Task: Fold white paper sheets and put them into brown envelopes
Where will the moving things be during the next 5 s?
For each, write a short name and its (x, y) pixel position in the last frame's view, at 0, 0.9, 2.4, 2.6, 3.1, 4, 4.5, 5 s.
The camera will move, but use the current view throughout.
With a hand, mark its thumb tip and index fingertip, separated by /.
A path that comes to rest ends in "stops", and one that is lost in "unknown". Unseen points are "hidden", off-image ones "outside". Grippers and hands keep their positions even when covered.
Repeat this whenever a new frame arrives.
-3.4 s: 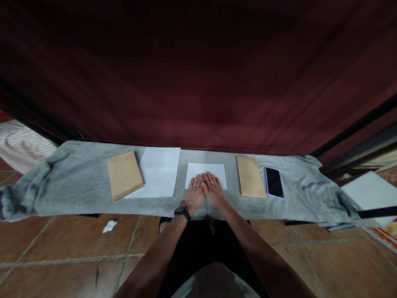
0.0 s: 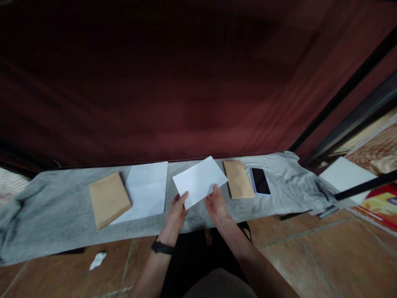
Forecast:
folded white paper sheet: (200, 181) (200, 195) stops
left hand: (186, 192)/(186, 189) (184, 202)/(178, 191) (192, 208)/(191, 198) (198, 196)/(199, 187) (194, 195)/(190, 185) (197, 215)/(200, 202) (195, 222)/(193, 208) (203, 204)/(201, 193)
right hand: (215, 184)/(207, 181) (200, 198)/(199, 189) (213, 197)/(212, 189) (202, 196)/(199, 187) (205, 192)/(208, 182) (202, 215)/(202, 201) (210, 216)/(209, 202) (206, 218)/(204, 206)

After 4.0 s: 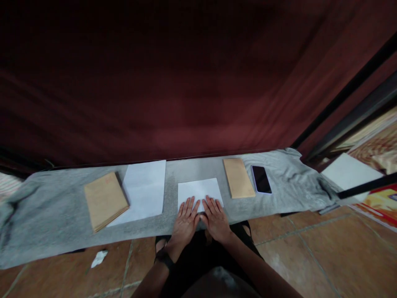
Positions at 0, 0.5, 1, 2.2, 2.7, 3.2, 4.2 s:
left hand: (197, 216)/(200, 202) (195, 223)/(193, 209) (202, 204)/(201, 193) (195, 200)/(192, 188) (199, 214)/(201, 201) (203, 219)/(200, 205) (202, 203)/(203, 193)
right hand: (202, 216)/(202, 202) (210, 217)/(209, 203) (206, 219)/(203, 206) (206, 192)/(211, 181) (206, 214)/(203, 202) (210, 217)/(212, 202) (204, 198)/(202, 188)

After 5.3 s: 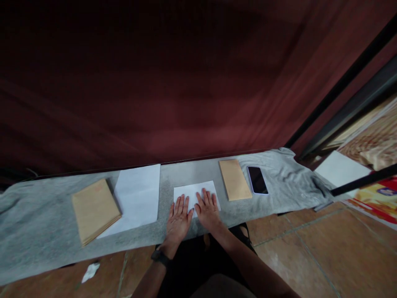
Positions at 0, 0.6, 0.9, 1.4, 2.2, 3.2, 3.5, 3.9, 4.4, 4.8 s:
left hand: (191, 212)/(188, 199) (181, 220)/(177, 205) (198, 212)/(199, 197) (197, 201)/(195, 190) (192, 199)/(186, 188) (200, 233)/(203, 215) (199, 234)/(202, 218) (199, 233)/(203, 217) (199, 233)/(202, 216) (191, 229)/(186, 212)
right hand: (196, 205)/(198, 193) (211, 210)/(215, 196) (212, 211)/(216, 197) (211, 210)/(216, 196) (202, 196)/(206, 185) (207, 222)/(202, 210) (201, 216)/(196, 208) (196, 197)/(194, 189) (202, 219)/(199, 206) (207, 222)/(211, 205)

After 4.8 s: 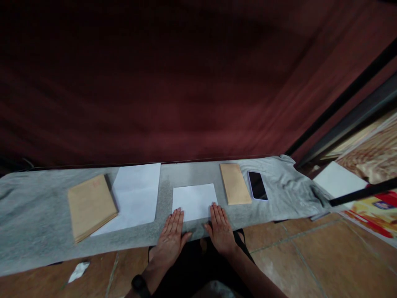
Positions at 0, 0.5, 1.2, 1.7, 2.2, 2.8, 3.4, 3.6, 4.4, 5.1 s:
folded white paper sheet: (195, 202) (195, 201) (195, 201) (195, 201) (195, 202) (195, 202) (195, 201) (199, 179) (199, 210) (200, 210)
left hand: (189, 231)/(185, 212) (192, 203)/(188, 190) (199, 213)/(198, 198) (197, 218)/(196, 202) (197, 204)/(197, 191) (185, 216)/(181, 202) (183, 220)/(179, 205) (174, 221)/(170, 205) (211, 216)/(215, 206) (187, 217)/(191, 204)
right hand: (205, 224)/(210, 207) (206, 225)/(210, 207) (201, 202)/(200, 192) (203, 199)/(205, 187) (201, 208)/(202, 196) (212, 203)/(213, 194) (213, 198)/(213, 203) (218, 185)/(215, 185) (210, 234)/(200, 229) (214, 232)/(205, 226)

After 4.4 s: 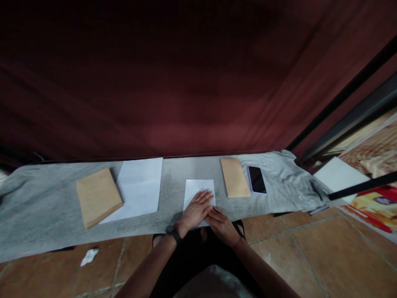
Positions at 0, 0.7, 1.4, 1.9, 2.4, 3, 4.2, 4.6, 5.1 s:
folded white paper sheet: (200, 201) (201, 201) (197, 193) (197, 194) (198, 195) (199, 193) (198, 193) (198, 194) (198, 197)
left hand: (211, 207)/(215, 198) (188, 208)/(192, 196) (176, 217)/(192, 201) (188, 217)/(195, 206) (188, 217)/(196, 206) (191, 217)/(194, 206) (180, 217)/(190, 205) (184, 218)/(192, 210) (185, 209)/(186, 210)
right hand: (210, 224)/(201, 219) (214, 222)/(205, 216) (215, 210)/(203, 203) (202, 205)/(198, 195) (203, 190)/(203, 180) (208, 217)/(201, 208) (209, 216)/(201, 208) (210, 217)/(202, 213) (215, 207)/(213, 209)

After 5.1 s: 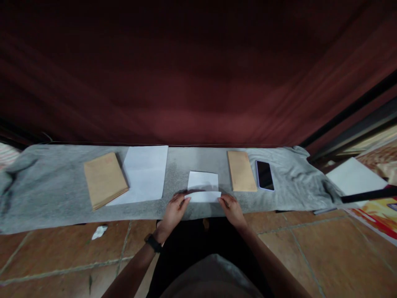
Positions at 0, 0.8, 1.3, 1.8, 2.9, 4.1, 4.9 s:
left hand: (189, 199)/(190, 200) (192, 181)/(190, 185) (192, 179)/(189, 179) (193, 179)/(189, 180) (202, 185)/(202, 179) (198, 186)/(196, 175) (190, 187)/(187, 176)
right hand: (220, 199)/(217, 201) (219, 187)/(219, 189) (219, 183)/(221, 185) (213, 184)/(214, 180) (207, 191)/(210, 179) (211, 186)/(214, 175) (209, 200)/(213, 187)

